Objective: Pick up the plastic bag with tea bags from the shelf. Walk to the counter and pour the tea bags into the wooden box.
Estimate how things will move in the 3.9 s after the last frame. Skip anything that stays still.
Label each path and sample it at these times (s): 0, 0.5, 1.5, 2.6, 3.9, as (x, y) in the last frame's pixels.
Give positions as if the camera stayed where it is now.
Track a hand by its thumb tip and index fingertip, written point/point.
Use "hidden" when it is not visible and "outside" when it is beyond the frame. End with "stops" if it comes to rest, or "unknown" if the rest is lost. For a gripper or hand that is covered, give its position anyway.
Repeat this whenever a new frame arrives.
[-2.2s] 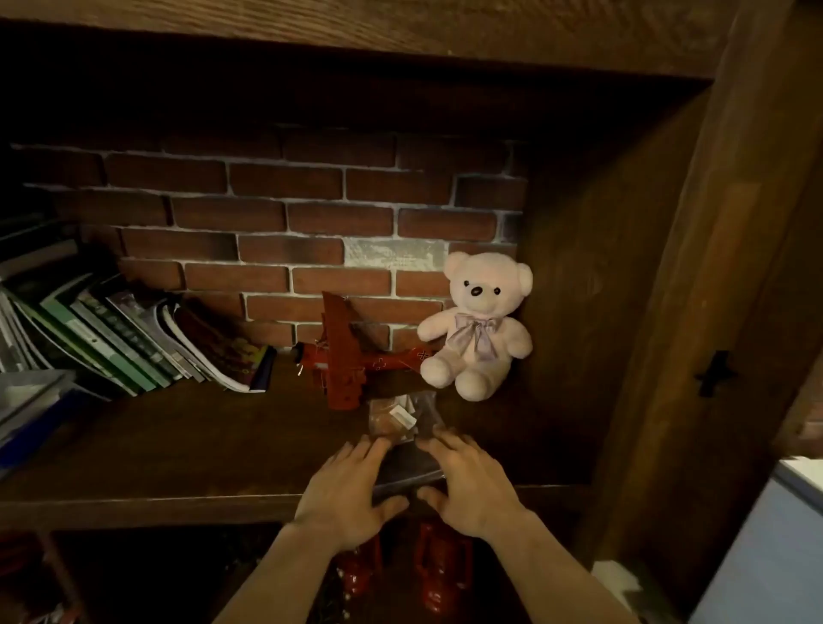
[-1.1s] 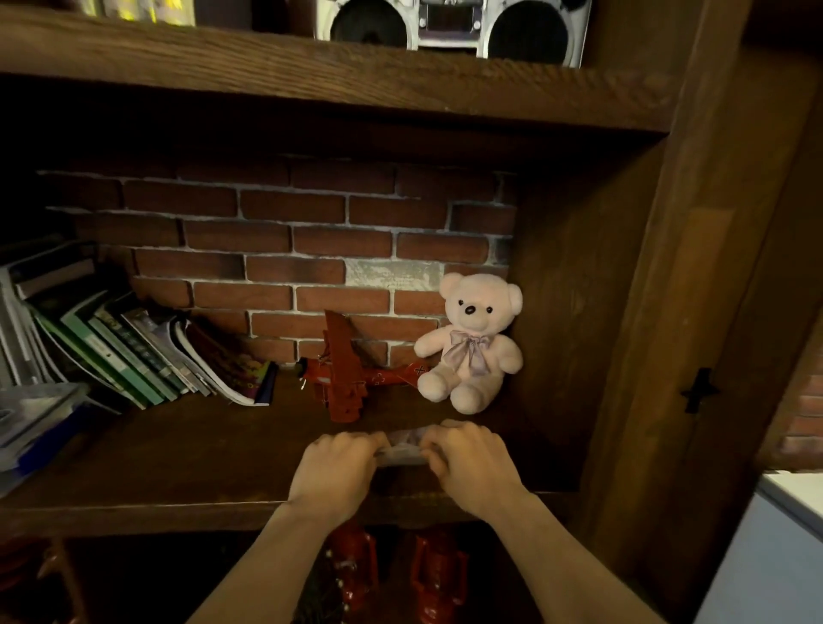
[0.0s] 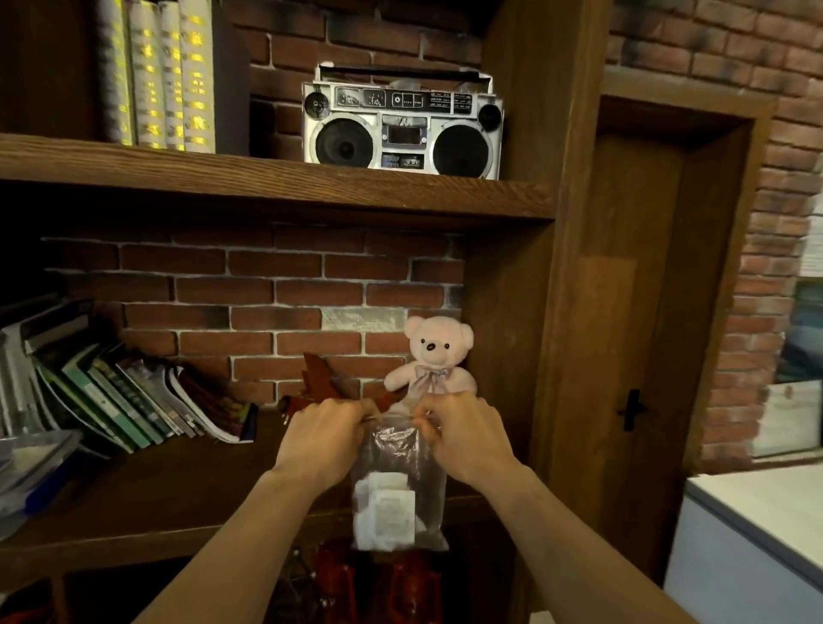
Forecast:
clear plastic zip bag: (400, 484) (527, 531) hidden hidden hidden
left hand: (367, 419)/(380, 417) (499, 483)/(506, 490) unknown
right hand: (418, 414)/(413, 416) (551, 508)/(543, 494) unknown

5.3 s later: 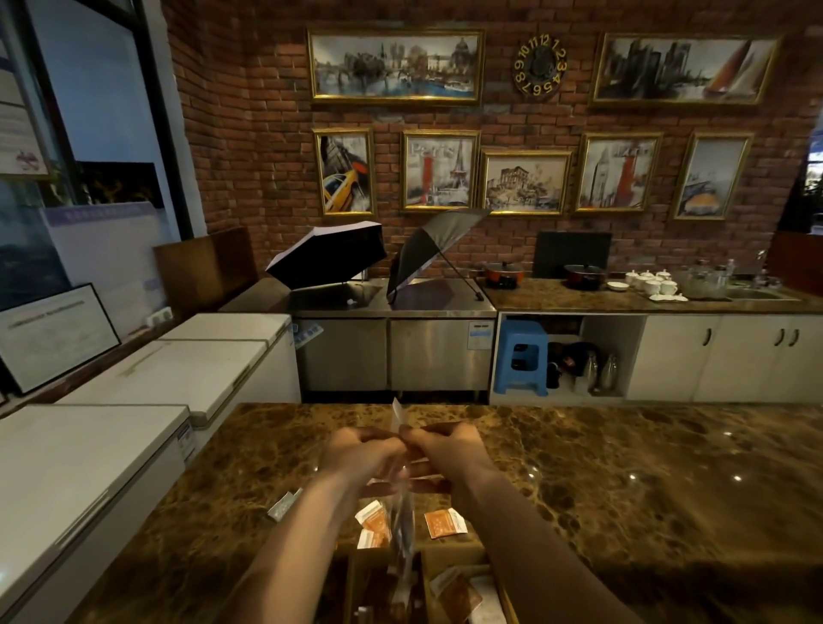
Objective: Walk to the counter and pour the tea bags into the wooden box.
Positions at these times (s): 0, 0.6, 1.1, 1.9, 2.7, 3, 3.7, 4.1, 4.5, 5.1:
clear plastic zip bag: (403, 502) (401, 512) (408, 509) (400, 503) (407, 434) (402, 454) (409, 518) (401, 533) (397, 531) (399, 504)
left hand: (405, 457)/(406, 454) (413, 474)/(407, 467) (408, 452)/(404, 456) (388, 444)/(388, 444) (357, 402)/(358, 403) (332, 423)/(335, 433) (434, 478)/(434, 425) (405, 499)/(404, 465) (394, 481)/(392, 458) (395, 440)/(387, 421)
right hand: (400, 434)/(407, 440) (409, 462)/(404, 465) (421, 449)/(413, 457) (452, 475)/(451, 479) (440, 491)/(430, 481) (446, 491)/(446, 476) (445, 501)/(444, 462) (427, 507)/(419, 462) (424, 494)/(408, 466) (425, 466)/(412, 431)

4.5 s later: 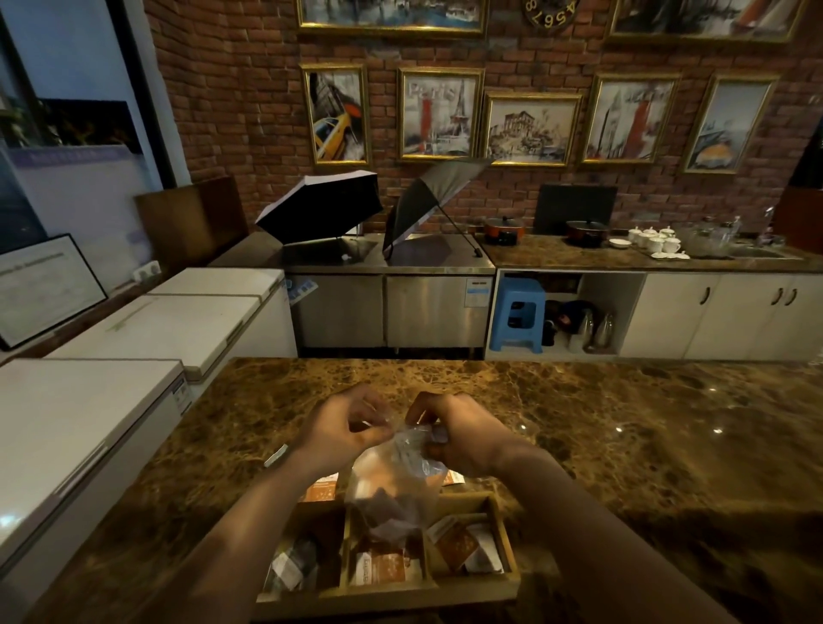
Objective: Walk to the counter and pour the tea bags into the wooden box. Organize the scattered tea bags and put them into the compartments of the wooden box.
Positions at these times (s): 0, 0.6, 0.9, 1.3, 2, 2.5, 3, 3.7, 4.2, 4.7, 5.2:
clear plastic zip bag: (396, 484) (398, 458) (444, 461) (473, 490) (500, 429) (560, 426) (633, 485) (614, 524) (605, 524) (618, 528) (618, 528)
left hand: (393, 434)/(390, 412) (393, 394)/(385, 374) (429, 408)/(424, 381) (452, 440)/(449, 420) (472, 433)/(461, 373) (495, 426)/(491, 387) (597, 475)/(587, 445) (594, 553)/(587, 497) (516, 483)/(512, 443) (396, 503)/(395, 465) (404, 556)/(405, 501)
right hand: (423, 447)/(407, 420) (425, 420)/(411, 384) (460, 423)/(446, 392) (492, 446)/(471, 421) (524, 396)/(510, 374) (609, 398)/(610, 384) (680, 471)/(697, 445) (657, 546)/(649, 517) (606, 502)/(609, 482) (476, 519)/(469, 496) (462, 548)/(457, 501)

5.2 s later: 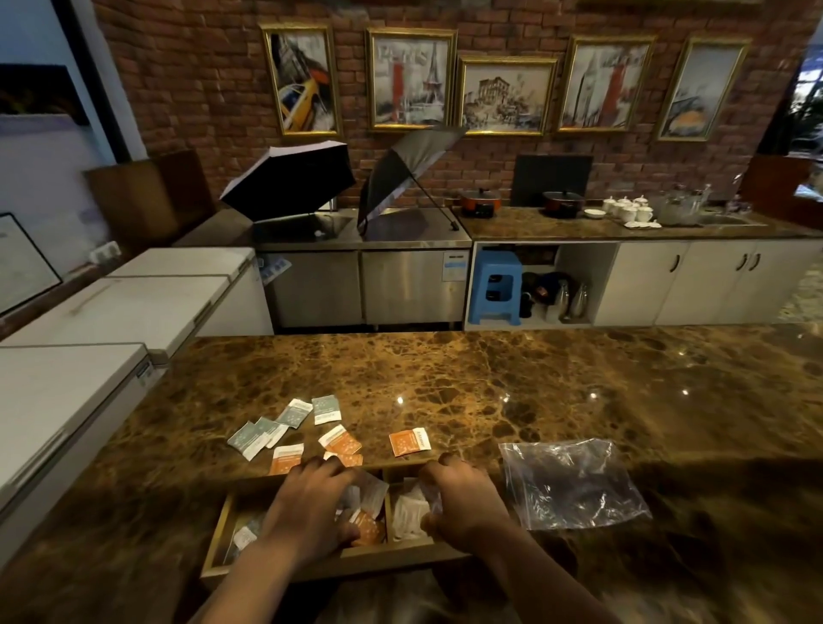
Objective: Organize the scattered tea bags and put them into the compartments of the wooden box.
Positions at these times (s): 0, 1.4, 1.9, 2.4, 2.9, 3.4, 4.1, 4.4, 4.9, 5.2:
orange tea bag: (409, 441) (409, 441) (409, 441) (409, 441) (409, 441) (409, 441) (404, 442) (403, 444) (398, 427) (403, 438)
orange tea bag: (285, 459) (285, 459) (285, 459) (285, 459) (285, 459) (285, 459) (292, 464) (295, 466) (312, 421) (332, 446)
left hand: (365, 521)/(366, 469) (360, 486)/(363, 475) (355, 476)/(358, 471) (355, 509)/(368, 493) (350, 492)/(359, 485) (342, 468)/(346, 451) (293, 447)/(306, 425) (291, 455)/(310, 426) (304, 426)/(316, 403) (332, 437)/(334, 410)
right hand: (422, 510)/(418, 466) (432, 499)/(424, 474) (448, 465)/(444, 449) (422, 488)/(407, 477) (436, 465)/(429, 444) (427, 464)/(421, 453) (405, 439)/(399, 421) (406, 431)/(399, 417) (406, 420)/(399, 416) (408, 432)/(399, 421)

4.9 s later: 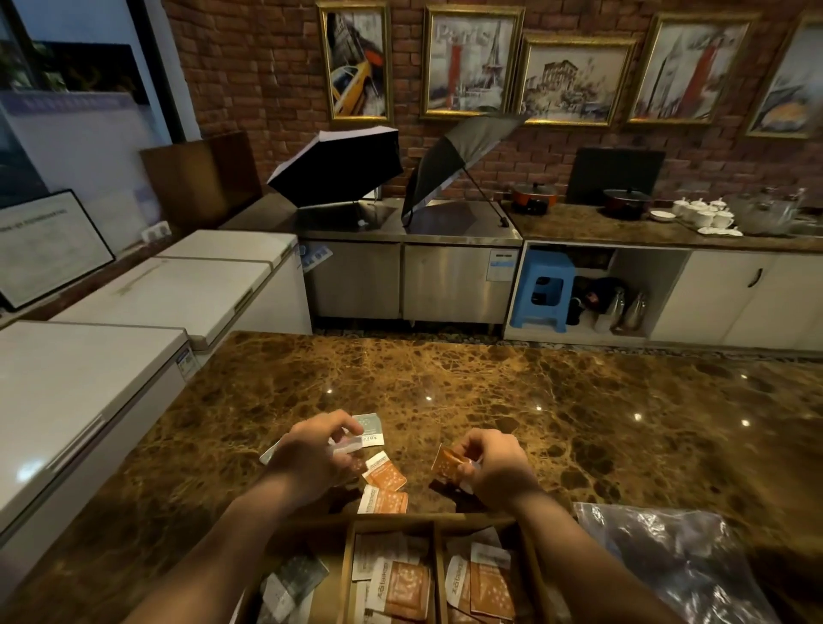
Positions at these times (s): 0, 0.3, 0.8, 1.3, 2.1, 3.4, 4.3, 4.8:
orange tea bag: (451, 466) (460, 487) (476, 579) (475, 578) (475, 578) hidden hidden hidden
orange tea bag: (354, 448) (376, 488) (383, 573) (382, 582) (382, 582) hidden hidden hidden
orange tea bag: (383, 472) (383, 472) (383, 472) (383, 472) (364, 487) (405, 587) hidden hidden
orange tea bag: (383, 502) (383, 502) (383, 502) (383, 502) (416, 493) (471, 584) stops
gray-green tea bag: (368, 425) (368, 425) (368, 425) (368, 425) (368, 425) (368, 425) (360, 431) (364, 448)
left hand: (345, 458)/(360, 433) (381, 485)/(384, 451) (395, 593)/(407, 523) (361, 465)/(382, 450) (361, 490)/(361, 469) (408, 545)/(403, 525) (293, 456)/(293, 415) (273, 451)/(279, 424)
right hand: (463, 462)/(456, 458) (470, 484)/(461, 471) (470, 549)/(466, 514) (415, 489)/(399, 478) (427, 479)/(423, 477) (474, 515)/(469, 497) (363, 430)/(359, 398) (364, 445)/(359, 425)

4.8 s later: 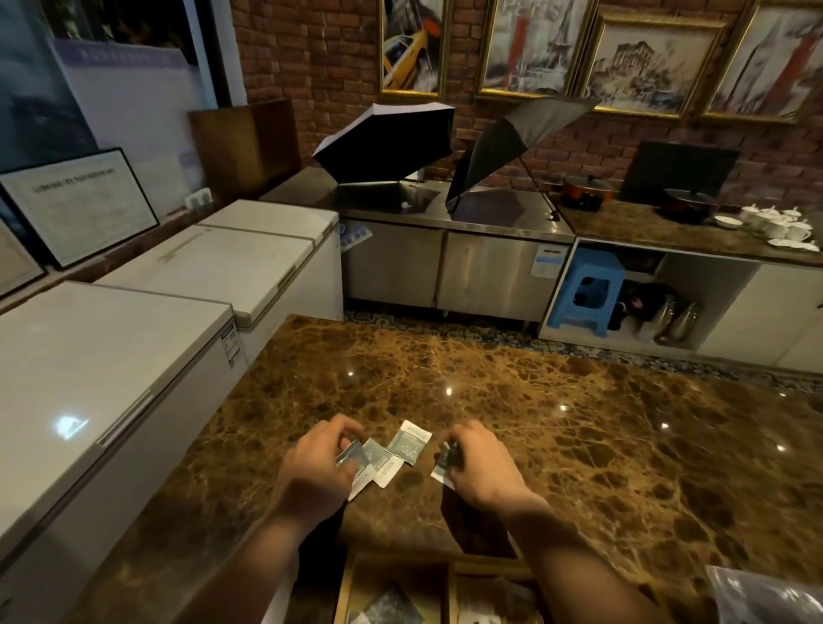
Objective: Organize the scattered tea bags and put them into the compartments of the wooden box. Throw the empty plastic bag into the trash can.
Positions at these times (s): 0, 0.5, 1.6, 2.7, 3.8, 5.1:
clear plastic zip bag: (769, 598) (769, 598) (769, 598) (769, 598) (769, 598) (745, 616)
gray-green tea bag: (355, 467) (398, 551) hidden outside hidden hidden
gray-green tea bag: (382, 462) (382, 462) (382, 468) (374, 509) outside hidden
gray-green tea bag: (409, 441) (409, 441) (405, 441) (446, 503) outside hidden
gray-green tea bag: (446, 464) (461, 507) hidden outside hidden hidden
left hand: (355, 463)/(363, 433) (404, 532)/(408, 507) (366, 475)/(386, 437) (362, 520)/(368, 495) (360, 581)/(373, 546) outside
right hand: (450, 463)/(443, 439) (472, 489)/(462, 477) (418, 460)/(402, 424) (460, 481)/(446, 474) (460, 556)/(448, 530) outside

